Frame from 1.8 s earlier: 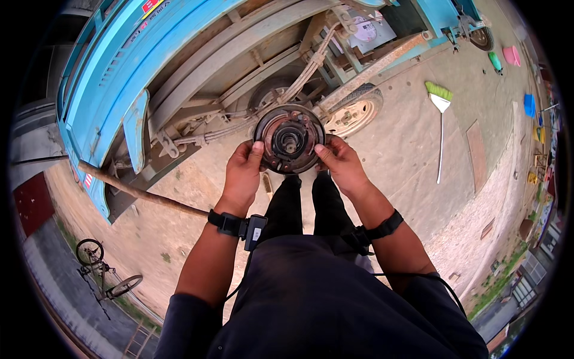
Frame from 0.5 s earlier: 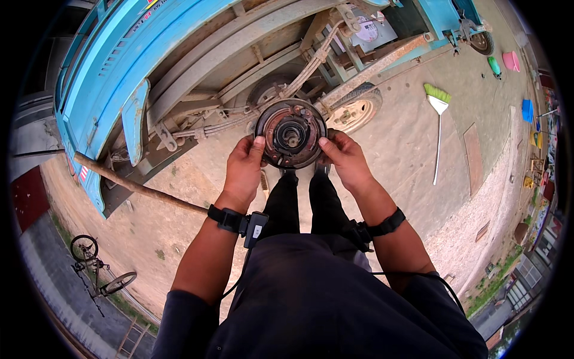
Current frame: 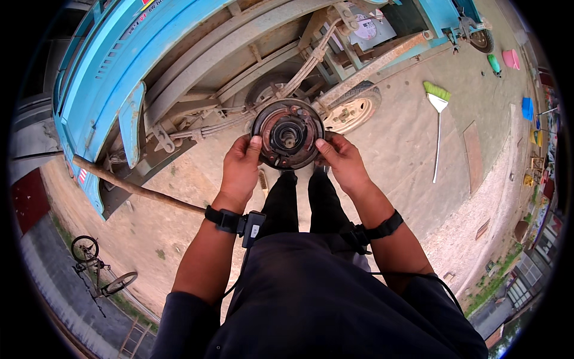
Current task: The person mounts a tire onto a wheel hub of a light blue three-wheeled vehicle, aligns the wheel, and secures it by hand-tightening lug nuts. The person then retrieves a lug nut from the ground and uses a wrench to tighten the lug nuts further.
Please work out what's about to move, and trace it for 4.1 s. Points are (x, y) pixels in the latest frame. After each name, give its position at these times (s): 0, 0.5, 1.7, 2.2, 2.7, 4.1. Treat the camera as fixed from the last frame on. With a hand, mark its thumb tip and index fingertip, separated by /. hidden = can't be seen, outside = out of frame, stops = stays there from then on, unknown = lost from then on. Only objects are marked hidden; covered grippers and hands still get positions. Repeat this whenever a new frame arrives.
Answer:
left hand: (256, 135)/(263, 137) (254, 135)/(261, 136) (241, 131)/(250, 129) (233, 132)/(241, 131) (235, 131)/(242, 131) (278, 192)/(268, 163)
right hand: (318, 140)/(315, 140) (326, 138)/(320, 139) (310, 165)/(311, 144) (309, 182)/(315, 144) (297, 184)/(306, 158) (307, 201)/(317, 160)

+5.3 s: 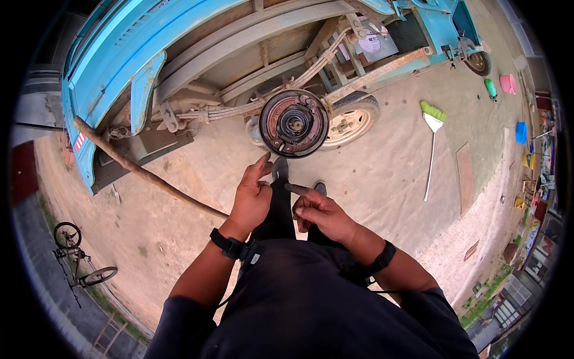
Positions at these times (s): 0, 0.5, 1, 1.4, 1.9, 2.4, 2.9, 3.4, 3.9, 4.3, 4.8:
wheel with black tire and beige rim: (346, 121) (346, 121) (346, 121) (346, 121) (346, 121) (346, 121) (346, 121) (341, 122) (340, 127) (345, 147) (343, 154)
left hand: (268, 185)/(266, 157) (304, 220)/(292, 194) (278, 207)/(264, 191) (266, 215)/(249, 192) (259, 210)/(240, 189) (279, 202)/(257, 185) (335, 205)/(311, 197) (325, 213)/(304, 210) (328, 209)/(309, 206) (333, 208)/(315, 205) (331, 204)/(317, 206)
right hand: (299, 209)/(292, 201) (399, 217)/(394, 206) (405, 234)/(401, 229) (407, 228)/(405, 219) (408, 223)/(406, 214) (430, 193)/(426, 187) (416, 149)/(417, 131) (361, 117)/(359, 96) (362, 129)/(354, 110) (362, 156)/(359, 138) (359, 172)/(355, 154)

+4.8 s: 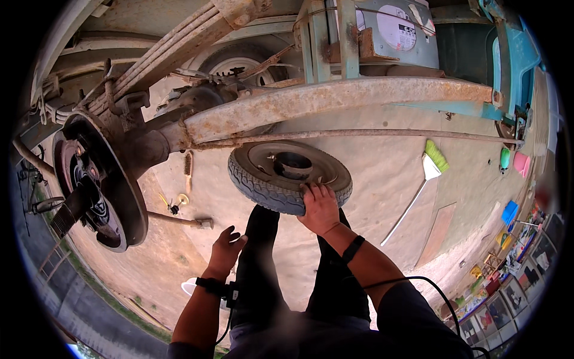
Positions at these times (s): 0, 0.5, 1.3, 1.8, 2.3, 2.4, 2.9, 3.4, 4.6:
wheel with black tire and beige rim: (290, 176) (288, 183) (286, 187) (287, 185) (288, 188) (291, 196) (256, 278) (177, 334) (91, 239)
left hand: (245, 238)/(233, 229) (257, 195)/(267, 198) (257, 203)/(264, 204) (258, 198)/(264, 200) (242, 191)/(253, 198) (230, 206)/(248, 207) (218, 255)/(233, 238) (142, 271)/(153, 243) unknown
right hand: (301, 210)/(303, 185) (295, 228)/(294, 202) (310, 234)/(304, 205) (311, 231)/(304, 201) (307, 235)/(304, 205) (305, 246)/(306, 216) outside unknown

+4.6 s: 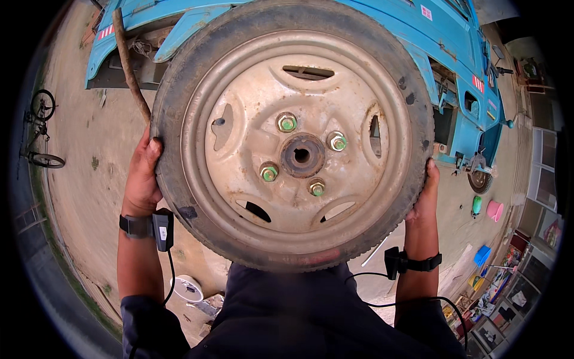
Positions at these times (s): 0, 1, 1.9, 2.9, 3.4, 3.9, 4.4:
wheel with black tire and beige rim: (296, 142) (299, 155) (292, 159) stops
left hand: (155, 141)/(168, 117) (168, 114)/(184, 103) (157, 141)/(172, 125) (151, 152)/(166, 136) (150, 160)/(164, 145) (147, 157)/(163, 143) (149, 151)/(168, 141)
right hand: (431, 159)/(407, 145) (417, 189)/(394, 176) (413, 180)/(388, 170) (411, 175)/(389, 165) (414, 165)/(390, 156) stops

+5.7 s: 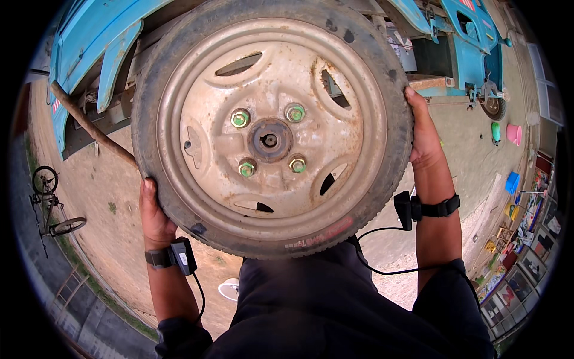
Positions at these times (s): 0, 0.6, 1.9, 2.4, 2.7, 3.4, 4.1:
wheel with black tire and beige rim: (271, 130) (271, 129) (273, 130) (272, 129) (273, 127) (284, 128) (385, 124)
left hand: (143, 181)/(158, 162) (150, 185)/(165, 168) (148, 180)/(161, 161) (137, 192)/(149, 166) (135, 188)/(150, 164) (148, 177)/(154, 146) (297, 88)/(278, 40)
right hand: (406, 87)/(380, 84) (401, 73)/(377, 75) (417, 93)/(391, 91) (430, 96)/(399, 87) (438, 93)/(408, 84) (441, 117)/(419, 105) (478, 166)/(463, 150)

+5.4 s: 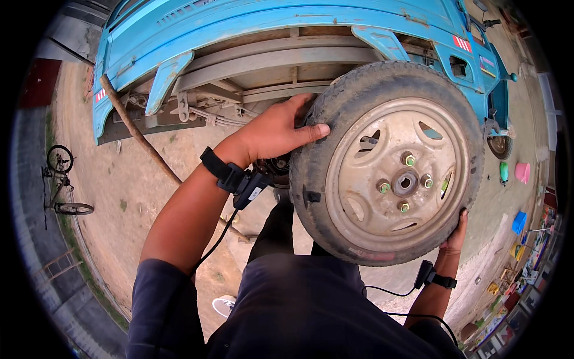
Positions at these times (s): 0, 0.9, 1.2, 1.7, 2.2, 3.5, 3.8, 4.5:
wheel with black tire and beige rim: (391, 168) (394, 171) (390, 170) (391, 169) (319, 150) (286, 155) stops
left hand: (322, 127)/(312, 102) (264, 148)/(268, 142) (248, 129)/(255, 131) (294, 111)/(297, 114) (150, 114)/(162, 110) (169, 129)/(177, 128) (174, 135)/(181, 136) (176, 147)/(183, 147)
right hand: (465, 211)/(453, 200) (467, 214)/(455, 202) (465, 214)/(453, 202) (466, 214)/(454, 202) (444, 188)/(426, 171) (396, 179)/(387, 170) (397, 173)/(387, 165) (398, 160)/(387, 154)

